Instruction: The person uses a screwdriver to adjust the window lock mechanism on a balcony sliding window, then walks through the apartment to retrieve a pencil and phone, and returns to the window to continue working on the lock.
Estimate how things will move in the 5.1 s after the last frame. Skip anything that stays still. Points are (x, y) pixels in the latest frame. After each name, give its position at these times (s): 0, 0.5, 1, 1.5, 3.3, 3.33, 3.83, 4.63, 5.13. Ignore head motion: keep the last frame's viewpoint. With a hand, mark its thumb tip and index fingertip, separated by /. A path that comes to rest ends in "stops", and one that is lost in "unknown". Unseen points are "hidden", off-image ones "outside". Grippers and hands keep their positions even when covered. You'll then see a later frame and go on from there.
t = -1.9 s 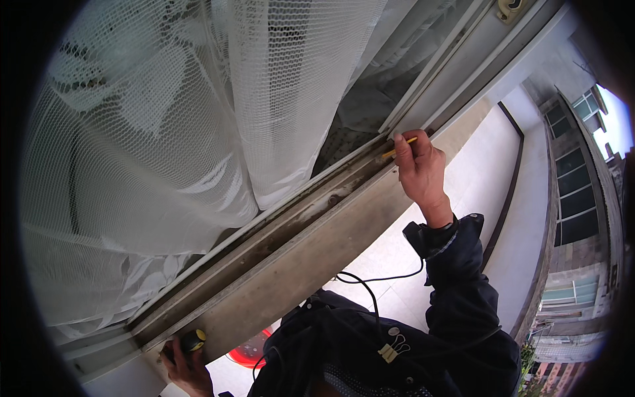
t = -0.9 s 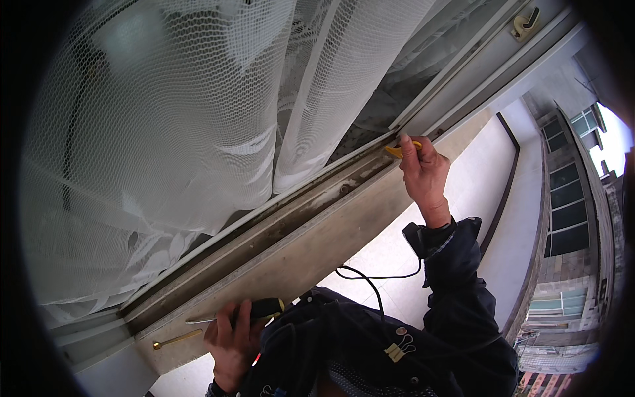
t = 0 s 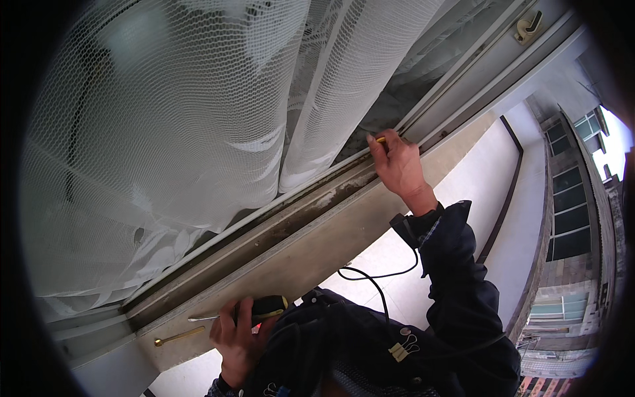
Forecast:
small yellow-handled brush: (379, 140) (249, 242) (360, 160) (377, 160) (369, 150) (361, 155) (245, 233) (340, 189) (359, 182)
right hand: (370, 138)/(379, 141) (242, 243)/(250, 231) (360, 147)/(367, 152) (381, 145)/(385, 155) (371, 135)/(374, 136) (363, 142)/(366, 143) (252, 226)/(255, 221) (342, 181)/(351, 183) (356, 166)/(365, 166)

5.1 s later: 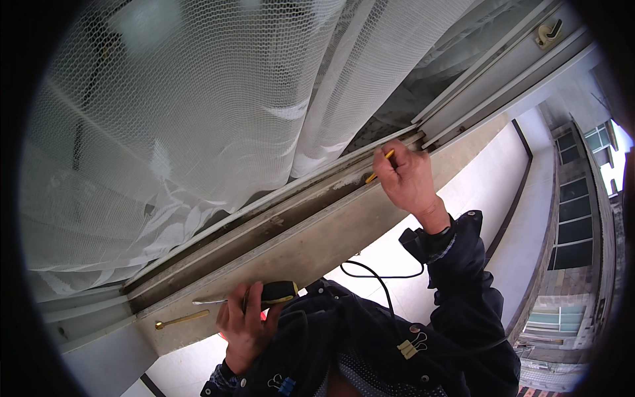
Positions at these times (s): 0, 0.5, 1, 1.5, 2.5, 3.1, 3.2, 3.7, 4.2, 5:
small yellow-handled brush: (377, 171) (361, 168) (326, 185) (385, 159) (418, 145) (421, 129) (421, 125) (416, 126) (419, 132) (394, 143)
left hand: (278, 302)/(257, 285) (279, 303)/(259, 285) (279, 302)/(259, 285) (279, 303)/(258, 285) (275, 304)/(256, 286) (282, 303)/(258, 286) (282, 304)/(258, 287) (284, 305)/(262, 289) (283, 305)/(262, 289) (276, 299)/(268, 294)
right hand: (375, 154)/(384, 156) (360, 144)/(374, 157) (330, 163)/(343, 168) (397, 145)/(404, 147) (423, 141)/(426, 147) (424, 118)/(425, 123) (424, 114)/(426, 118) (417, 112)/(420, 117) (429, 116)/(423, 128) (405, 125)/(398, 143)

